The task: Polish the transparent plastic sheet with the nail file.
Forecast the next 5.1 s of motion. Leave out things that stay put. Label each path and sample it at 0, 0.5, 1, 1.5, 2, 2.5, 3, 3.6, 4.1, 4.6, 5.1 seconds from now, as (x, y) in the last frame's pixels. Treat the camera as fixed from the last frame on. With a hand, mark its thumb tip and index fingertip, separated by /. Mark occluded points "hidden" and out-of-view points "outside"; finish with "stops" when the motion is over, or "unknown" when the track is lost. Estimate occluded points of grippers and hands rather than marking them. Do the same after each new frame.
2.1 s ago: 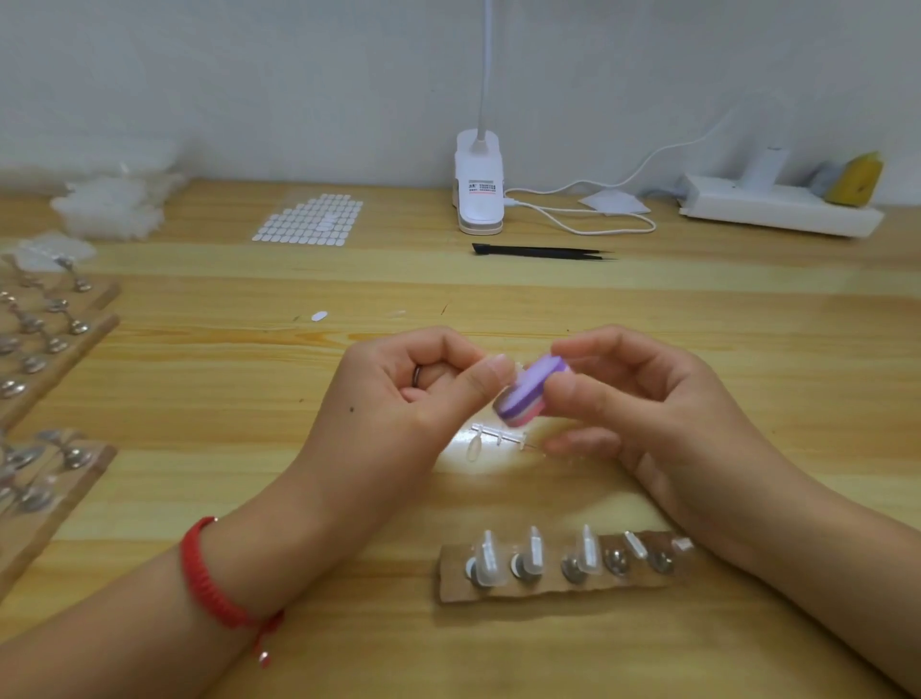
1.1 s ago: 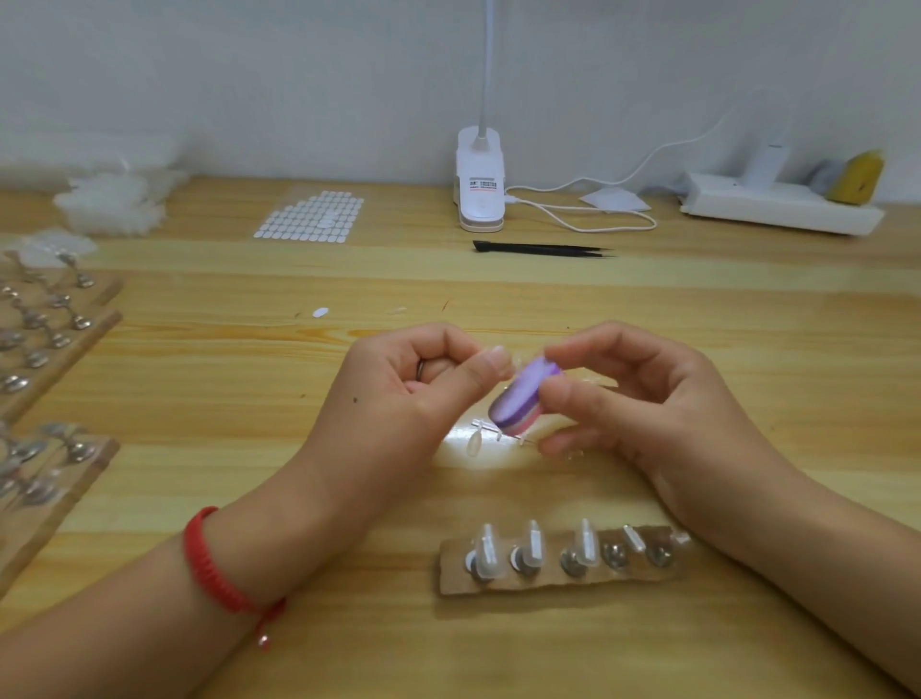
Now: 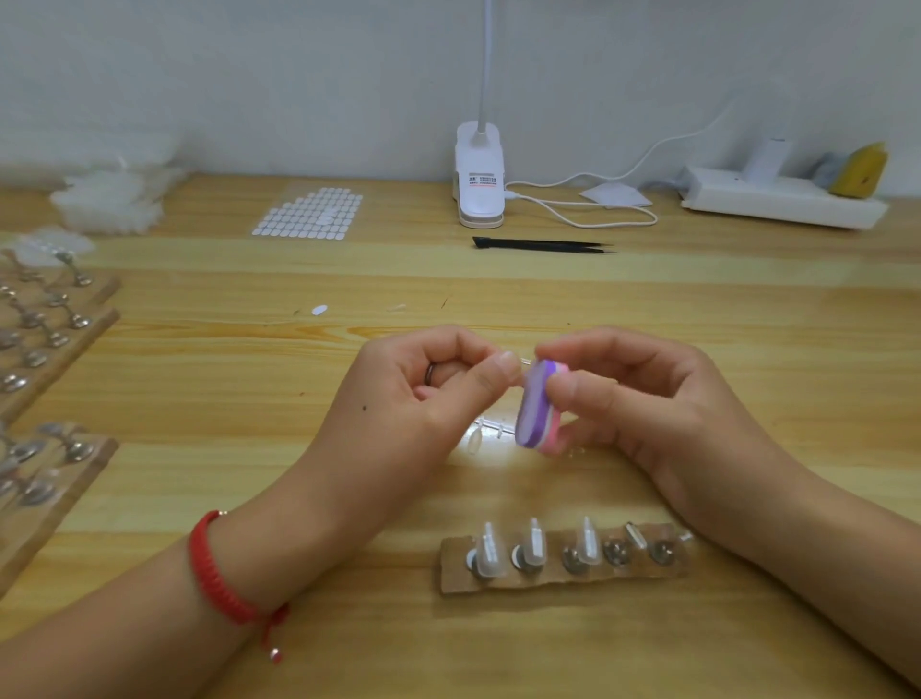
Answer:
purple and pink nail buffer: (540, 405) (565, 356) (558, 364) (556, 376) (550, 387) (554, 358) (532, 398) (549, 376) (544, 387) (542, 398) (555, 354)
clear plastic nail tip: (521, 370) (522, 369) (550, 391) (558, 402) (549, 400) (525, 357) (522, 376) (541, 393) (543, 393) (530, 379) (528, 362)
left hand: (524, 356)/(528, 389) (527, 362)/(516, 392) (550, 376)/(543, 400) (561, 391)/(555, 415) (552, 386)/(545, 415) (534, 356)/(528, 379) (527, 363)/(521, 397) (556, 397)/(527, 418) (569, 399)/(532, 421) (559, 384)/(521, 412) (546, 364)/(541, 388)
right hand: (539, 402)/(533, 356) (582, 344)/(554, 312) (586, 356)/(546, 327) (565, 358)/(539, 329) (563, 371)/(530, 341) (589, 346)/(563, 313) (565, 382)/(540, 327) (563, 369)/(549, 323) (565, 370)/(545, 332) (569, 375)/(542, 333) (592, 353)/(574, 312)

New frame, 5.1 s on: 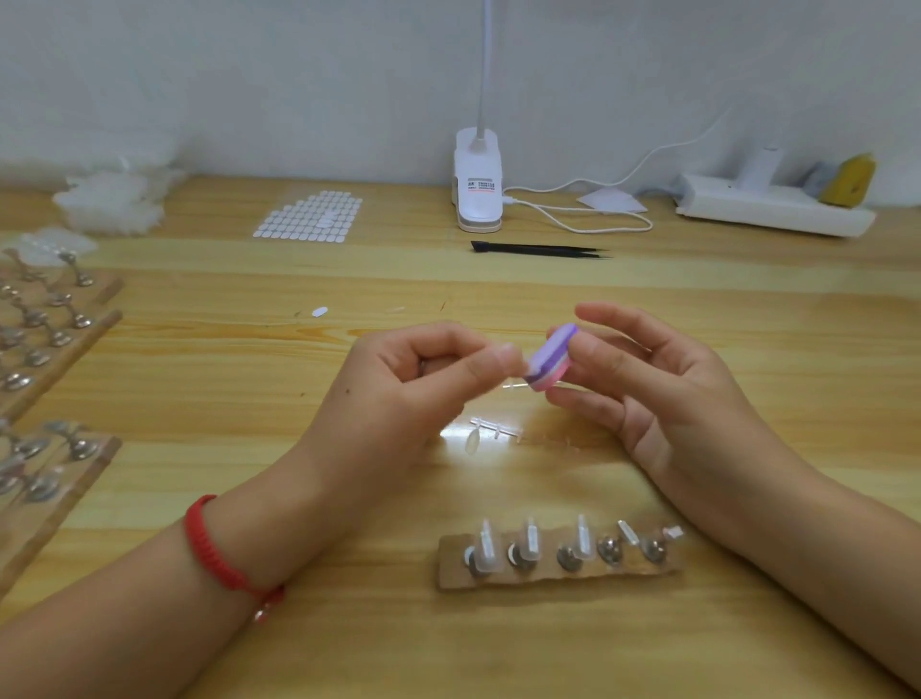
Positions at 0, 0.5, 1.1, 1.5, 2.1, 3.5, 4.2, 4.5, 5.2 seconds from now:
clear plastic nail tip: (525, 365) (516, 355) (512, 358) (507, 357) (515, 362) (507, 365) (517, 371) (541, 396) (542, 392)
left hand: (542, 367)/(537, 390) (513, 349)/(516, 363) (513, 349)/(513, 372) (506, 341)/(510, 368) (518, 352)/(509, 383) (509, 350)/(497, 386) (528, 358)/(514, 390) (563, 383)/(531, 413) (566, 383)/(537, 413)
right hand: (587, 356)/(570, 316) (592, 366)/(584, 311) (599, 357)/(600, 318) (574, 383)/(594, 339) (591, 371)/(602, 352) (579, 377)/(616, 367) (586, 357)/(612, 344) (575, 363)/(607, 346) (577, 363)/(603, 346)

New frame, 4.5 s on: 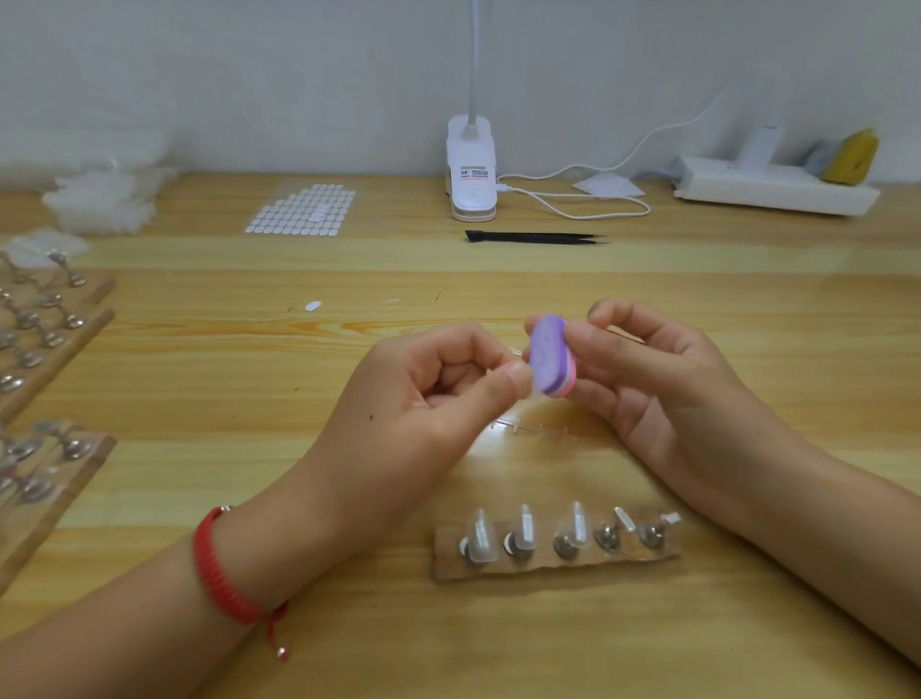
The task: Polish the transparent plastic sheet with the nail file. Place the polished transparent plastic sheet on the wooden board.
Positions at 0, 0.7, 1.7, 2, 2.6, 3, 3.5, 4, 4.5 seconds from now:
purple and pink nail buffer: (551, 356) (547, 361) (549, 362) (616, 373) (618, 414) (633, 398) (643, 393) stops
clear plastic nail tip: (534, 383) (535, 379) (544, 399) (524, 346) (533, 361) (541, 355) (628, 508) (628, 520) (628, 523)
left hand: (556, 369)/(525, 401) (559, 369)/(530, 401) (559, 392)/(532, 425) (525, 339)/(534, 359) (548, 378)/(534, 364) (564, 380)/(550, 330) (675, 558)/(638, 479) (680, 578)/(637, 490) (689, 592)/(638, 496)
right hand: (567, 349)/(601, 331) (570, 349)/(596, 331) (569, 345)/(596, 331) (600, 348)/(578, 333) (534, 366)/(537, 381) (555, 340)/(545, 356) (579, 336)/(564, 348) stops

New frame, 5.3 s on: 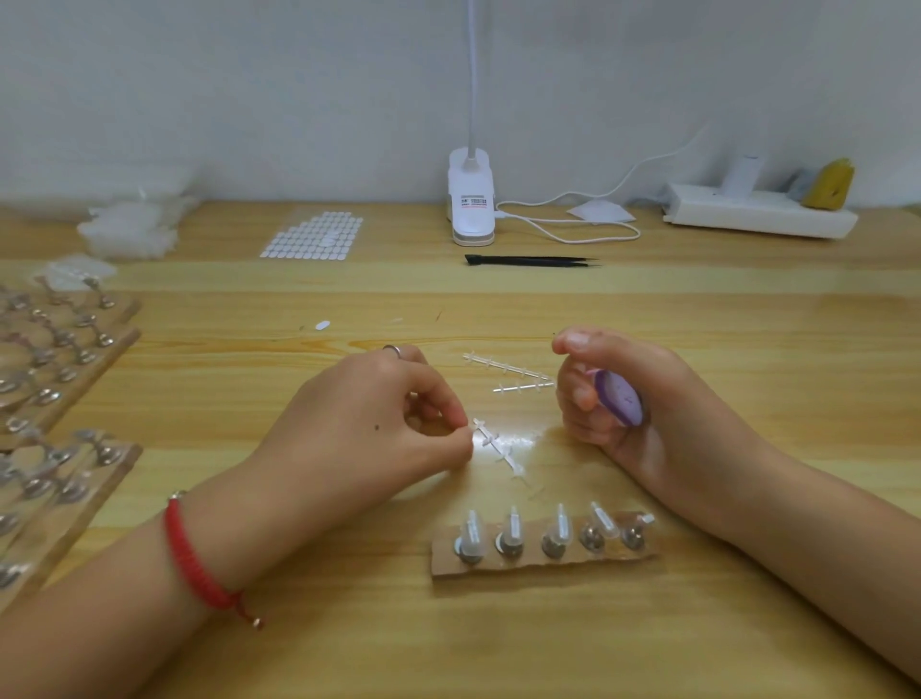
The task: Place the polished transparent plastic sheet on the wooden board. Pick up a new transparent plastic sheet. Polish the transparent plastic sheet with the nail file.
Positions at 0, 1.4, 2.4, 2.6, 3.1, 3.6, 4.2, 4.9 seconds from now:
purple and pink nail buffer: (619, 396) (605, 397) (603, 420) (603, 414) (604, 402) (533, 381) (518, 379) (502, 403)
clear plastic nail tip: (469, 440) (503, 382) (511, 377) (513, 388) (506, 358) (499, 353) (497, 382) (487, 360)
clear plastic sprue strip: (497, 445) (517, 383) (529, 418) (537, 414) (533, 297) (488, 392) hidden hidden
left hand: (476, 437)/(466, 436) (510, 389)/(508, 396) (522, 392)/(516, 398) (525, 398)/(496, 416) (512, 363)/(510, 374) (504, 360)/(507, 371) (514, 379)/(503, 394) (494, 365)/(488, 383)
right hand: (561, 346)/(554, 356) (526, 378)/(516, 389) (529, 388)/(536, 411) (533, 395)/(555, 415) (588, 313)/(554, 350) (551, 363)/(523, 317) (538, 392)/(506, 346) (512, 412)/(486, 358)

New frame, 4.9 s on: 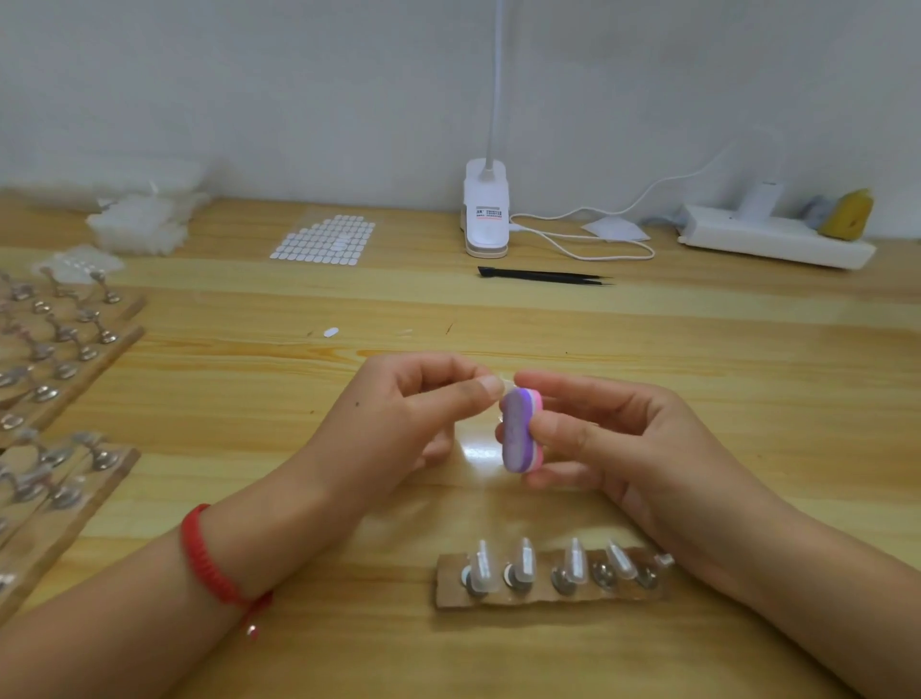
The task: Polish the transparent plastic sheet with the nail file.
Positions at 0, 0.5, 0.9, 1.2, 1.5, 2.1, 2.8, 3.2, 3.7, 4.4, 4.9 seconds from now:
purple and pink nail buffer: (520, 429) (523, 427) (525, 423) (524, 422) (527, 420) (539, 400) (530, 412) (532, 409) (548, 390) (528, 426) (529, 432)
clear plastic nail tip: (508, 386) (511, 402) (517, 397) (516, 388) (510, 374) (527, 403) (520, 398) (516, 389) (524, 406) (515, 392) (509, 393)
left hand: (511, 388)/(503, 405) (532, 420)/(511, 423) (527, 395)/(524, 410) (518, 387)/(519, 396) (516, 377)/(514, 385) (530, 390)/(529, 402) (523, 389)/(520, 404) (525, 387)/(515, 412) (529, 394)/(522, 421) (521, 385)/(519, 409) (528, 394)/(511, 421)
right hand: (531, 441)/(504, 381) (535, 427)/(508, 375) (535, 427)/(512, 377) (541, 424)/(517, 385) (546, 415)/(524, 372) (560, 407)/(524, 363) (542, 413)/(521, 369) (555, 412)/(525, 371) (567, 399)/(538, 357) (544, 419)/(507, 376) (537, 420)/(502, 381)

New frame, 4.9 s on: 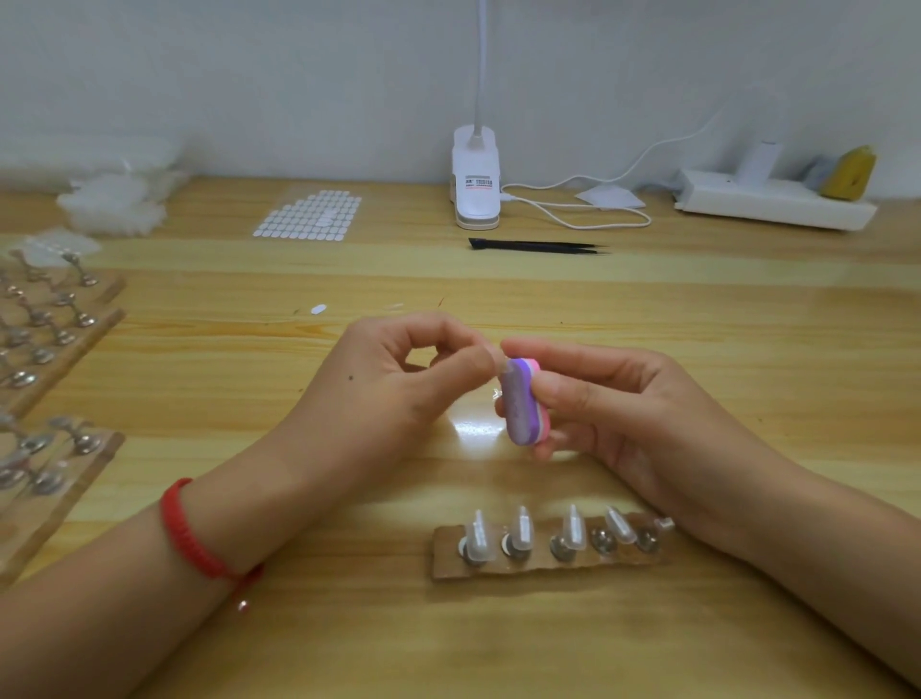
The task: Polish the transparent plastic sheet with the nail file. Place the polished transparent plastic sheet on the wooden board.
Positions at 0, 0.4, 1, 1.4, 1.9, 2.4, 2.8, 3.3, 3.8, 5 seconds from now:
purple and pink nail buffer: (524, 401) (535, 391) (531, 378) (528, 388) (569, 356) (634, 370) (632, 375) (797, 426) (812, 490) (780, 499)
clear plastic nail tip: (502, 360) (530, 394) (521, 373) (499, 347) (537, 379) (528, 353) (532, 357) (654, 477) (683, 516) (670, 526)
left hand: (522, 362)/(505, 389) (540, 396)/(528, 416) (537, 368)/(522, 398) (518, 350)/(493, 387) (547, 379)/(516, 414) (542, 343)/(545, 373) (526, 354)/(536, 354) (499, 347)/(525, 342) (505, 366)/(523, 370) (514, 373)/(532, 381)
right hand: (532, 387)/(495, 349) (543, 377)/(501, 346) (547, 368)/(513, 335) (545, 375)/(507, 340) (575, 341)/(537, 321) (546, 362)/(541, 371) (537, 369)/(530, 348) (676, 524)/(636, 475) (713, 574)/(656, 500) (691, 581)/(645, 502)

